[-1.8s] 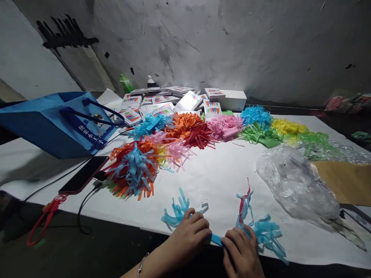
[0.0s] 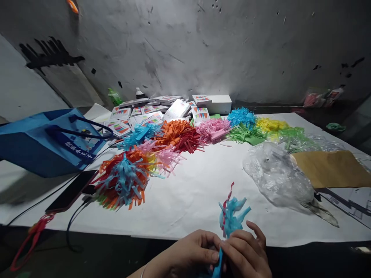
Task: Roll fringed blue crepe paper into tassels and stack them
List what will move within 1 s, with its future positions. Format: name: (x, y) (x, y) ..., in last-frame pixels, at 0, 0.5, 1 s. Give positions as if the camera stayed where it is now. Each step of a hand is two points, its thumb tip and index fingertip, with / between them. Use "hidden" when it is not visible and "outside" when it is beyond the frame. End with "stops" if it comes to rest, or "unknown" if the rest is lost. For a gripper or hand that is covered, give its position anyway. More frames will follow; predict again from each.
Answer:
fringed blue crepe paper tassel: (221, 253) (230, 247) (232, 241)
left hand: (220, 261)/(223, 259) (226, 264)/(226, 269) (234, 248)/(228, 250)
right hand: (232, 251)/(222, 246) (241, 249)/(231, 250) (237, 240)/(234, 242)

